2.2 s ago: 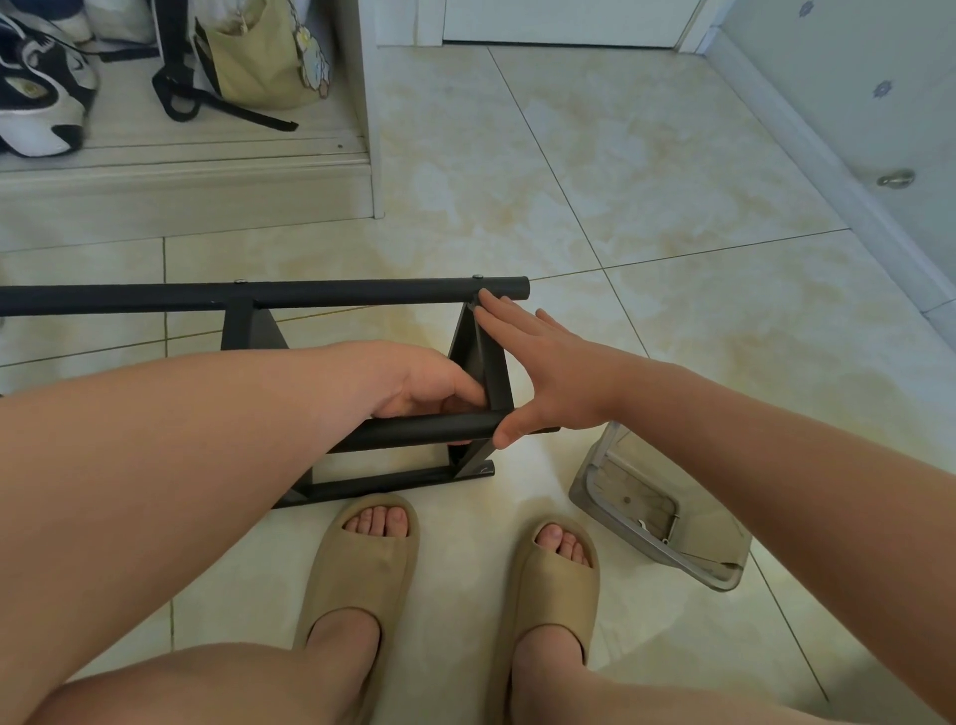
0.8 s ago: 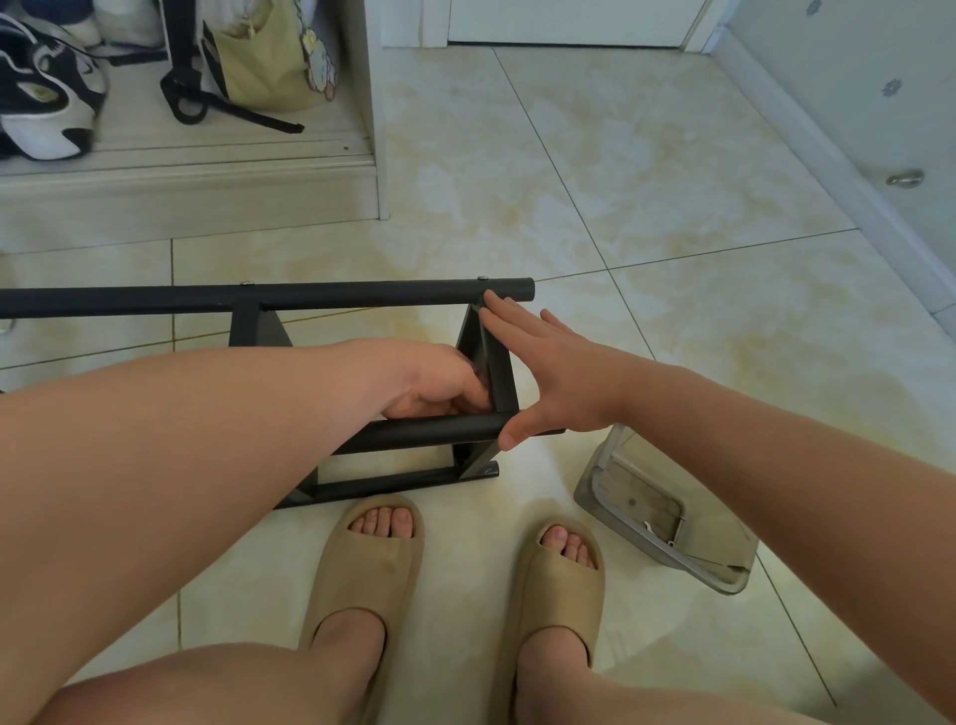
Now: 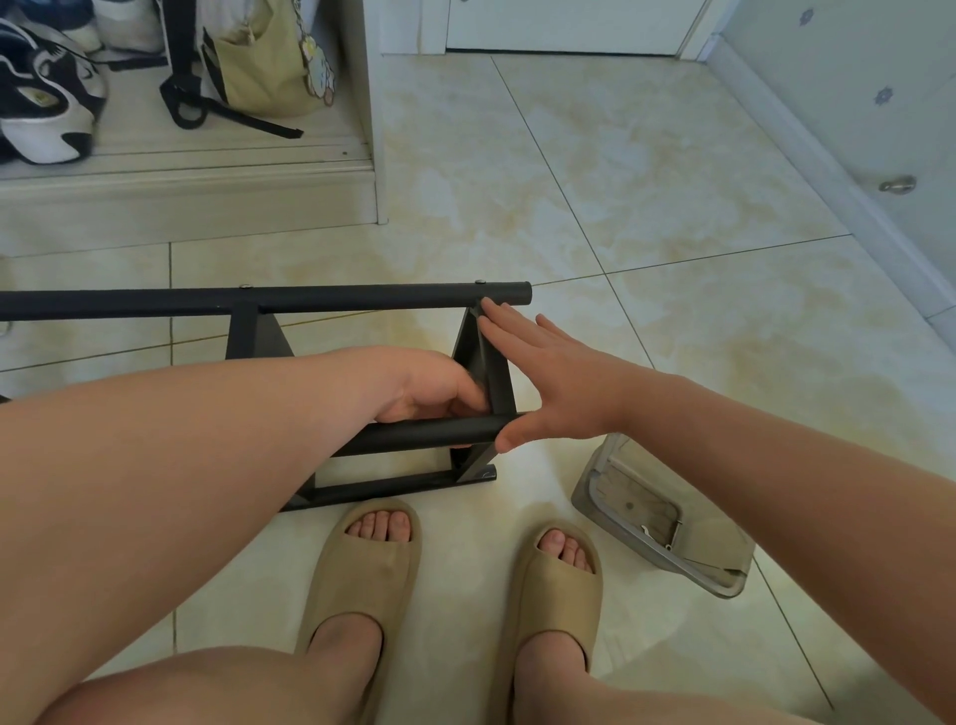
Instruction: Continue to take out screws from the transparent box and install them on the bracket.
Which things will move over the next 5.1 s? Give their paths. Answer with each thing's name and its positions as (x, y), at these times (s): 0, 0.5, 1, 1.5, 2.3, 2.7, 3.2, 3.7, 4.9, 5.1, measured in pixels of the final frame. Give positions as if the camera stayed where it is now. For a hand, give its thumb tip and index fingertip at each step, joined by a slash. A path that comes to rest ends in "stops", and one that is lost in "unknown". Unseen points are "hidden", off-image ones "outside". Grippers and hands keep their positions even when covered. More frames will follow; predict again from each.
right hand: (488, 443)/(479, 310) (486, 438)/(484, 340) (488, 430)/(484, 333) stops

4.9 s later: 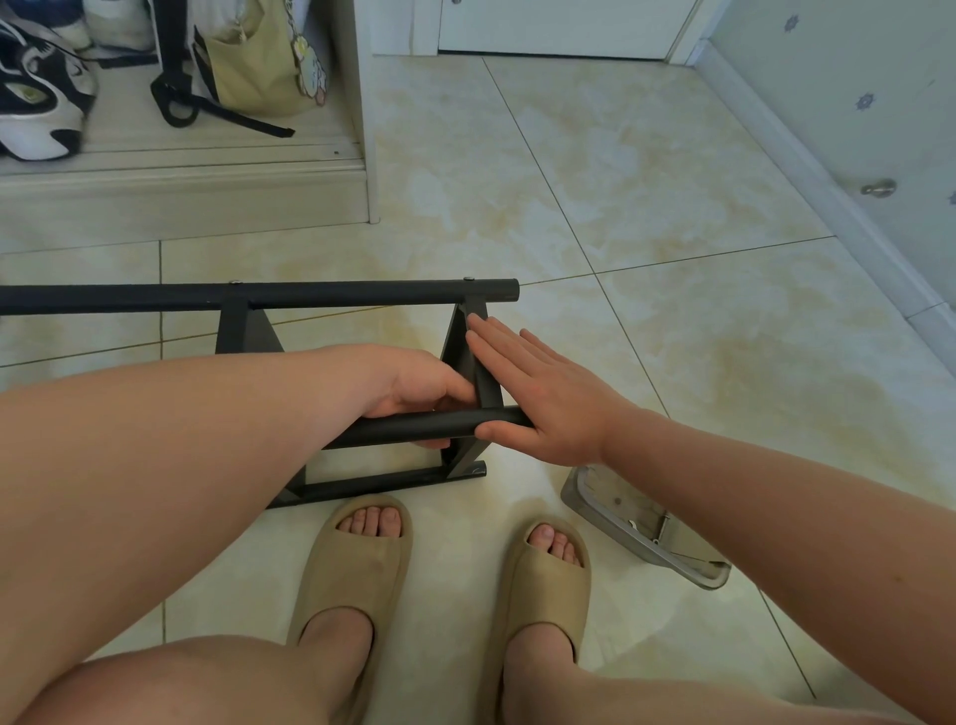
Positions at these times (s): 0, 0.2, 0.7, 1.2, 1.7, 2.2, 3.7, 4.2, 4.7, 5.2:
black metal shelf rack: (245, 329) (244, 329) (245, 329) (246, 329) (246, 328) (245, 325) (292, 418) (287, 354) stops
left hand: (479, 409)/(486, 424) (475, 412)/(482, 422) (479, 407)/(488, 423) (471, 416)/(483, 423) (478, 411)/(487, 425) (469, 404)/(477, 413) (365, 262)/(371, 252) (389, 296)/(385, 257) (594, 435)/(608, 392) (611, 519)/(597, 511)
right hand: (476, 420)/(473, 328) (476, 420)/(473, 328) (475, 421)/(473, 328) (475, 421)/(473, 328) (474, 421)/(472, 328) (476, 421)/(470, 326) (427, 281)/(440, 234) (437, 303)/(453, 257) (635, 447)/(641, 399) (662, 523)/(654, 519)

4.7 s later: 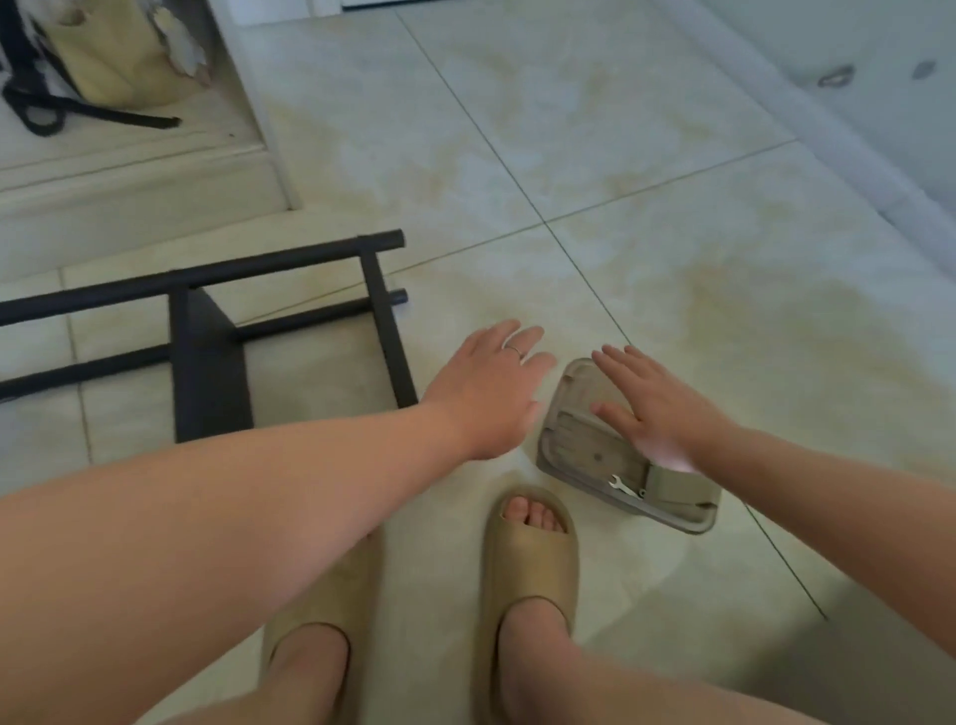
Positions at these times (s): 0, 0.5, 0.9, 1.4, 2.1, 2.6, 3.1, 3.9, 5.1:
black metal shelf rack: (209, 374) (209, 374) (209, 374) (209, 374) (210, 378) (209, 345) (209, 350) stops
silver screw: hidden hidden hidden (604, 399) (432, 411) (443, 373) (439, 384) (432, 384) (432, 380)
left hand: (542, 395)/(553, 345) (584, 479)/(571, 473) (586, 476)/(572, 472) (547, 424)/(542, 413) (424, 401)/(405, 428) (428, 344)/(423, 373) (426, 346)/(422, 374) (424, 345)/(420, 374) (418, 344)/(407, 364)
right hand: (592, 400)/(595, 347) (644, 472)/(637, 469) (659, 463)/(650, 472) (619, 398)/(617, 402) (441, 415)/(422, 414) (460, 382)/(452, 377) (452, 391)/(446, 389) (436, 390)/(433, 388) (436, 379)/(448, 379)

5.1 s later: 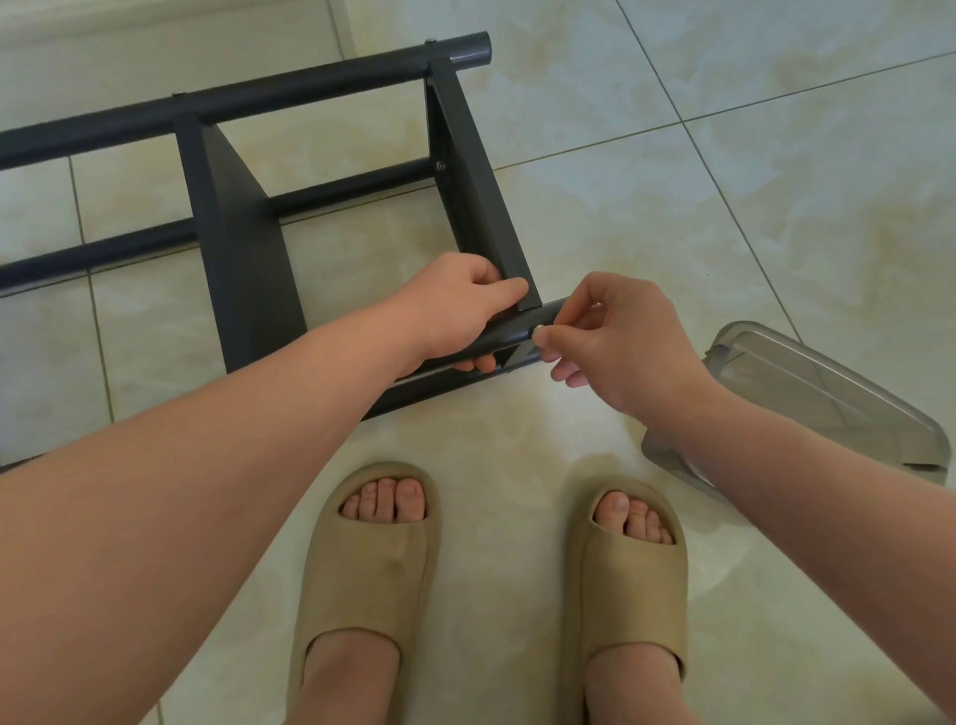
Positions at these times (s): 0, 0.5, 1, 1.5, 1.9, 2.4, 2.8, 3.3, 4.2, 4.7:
black metal shelf rack: (243, 262) (252, 285) (252, 285) (252, 285) (252, 285) (252, 285) (252, 285) (252, 264) (261, 277) (261, 278)
small metal nut: (773, 503) (773, 503) (773, 503) (756, 468) (737, 426) (697, 340) (522, 306) hidden hidden hidden
left hand: (523, 279)/(505, 307) (609, 267)/(601, 262) (729, 484)/(705, 469) (723, 486)/(695, 475) (733, 488)/(726, 463) (647, 292)/(700, 339) (524, 304)/(564, 284) (457, 273)/(468, 276) (508, 361)/(528, 363) (512, 365)/(527, 373)
right hand: (544, 334)/(564, 337) (676, 364)/(679, 351) (789, 470)/(764, 465) (777, 480)/(759, 477) (771, 471)/(766, 456) (697, 351)/(706, 326) (586, 320)/(575, 286) (536, 344)/(547, 329) (532, 382)/(499, 268) (525, 376)/(508, 268)

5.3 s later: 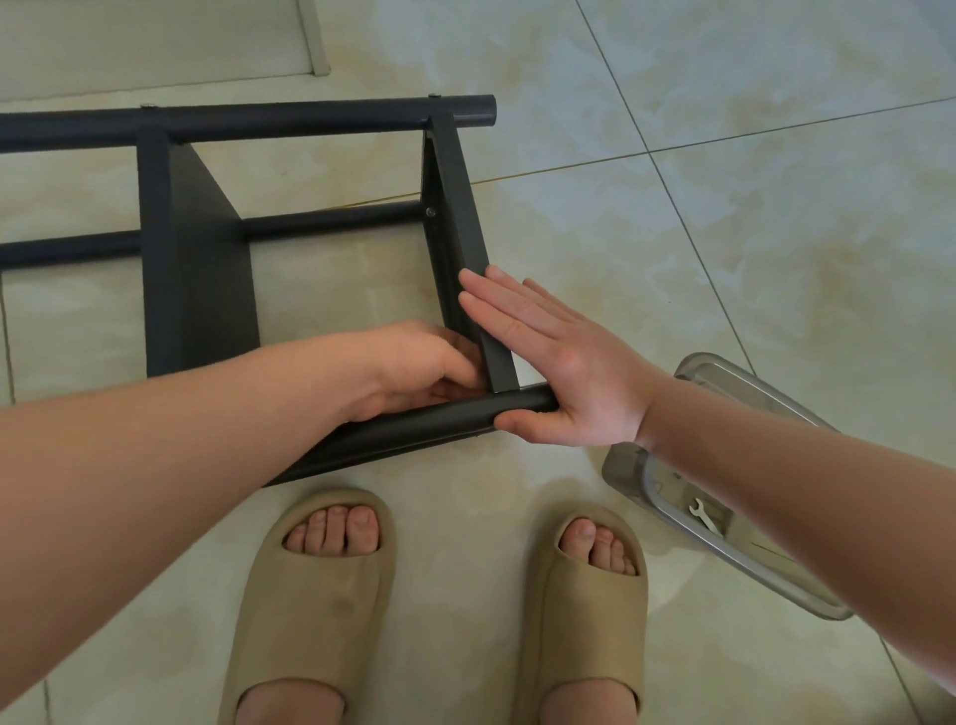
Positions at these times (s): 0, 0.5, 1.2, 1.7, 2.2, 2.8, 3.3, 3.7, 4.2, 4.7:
left hand: (478, 393)/(498, 389) (481, 395)/(502, 393) (491, 387)/(506, 402) stops

